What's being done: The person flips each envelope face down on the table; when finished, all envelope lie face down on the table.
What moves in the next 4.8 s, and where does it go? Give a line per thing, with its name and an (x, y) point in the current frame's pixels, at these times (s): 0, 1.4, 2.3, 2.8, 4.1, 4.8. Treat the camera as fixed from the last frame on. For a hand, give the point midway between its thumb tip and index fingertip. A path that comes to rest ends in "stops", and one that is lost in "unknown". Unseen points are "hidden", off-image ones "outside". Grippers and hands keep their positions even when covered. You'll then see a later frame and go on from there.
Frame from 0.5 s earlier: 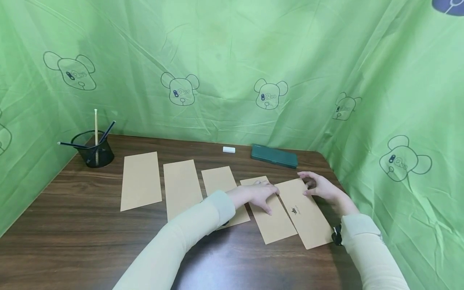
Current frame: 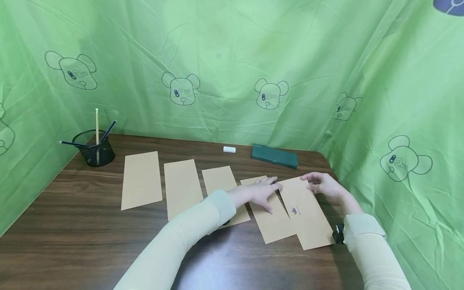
brown paper envelope: (305, 211) (303, 212) (308, 203) (309, 201) (308, 212) (308, 213)
left hand: (278, 201) (279, 187) (281, 180) (285, 173) (277, 200) (277, 200)
right hand: (305, 185) (300, 198) (302, 199) (311, 192) (313, 207) (312, 208)

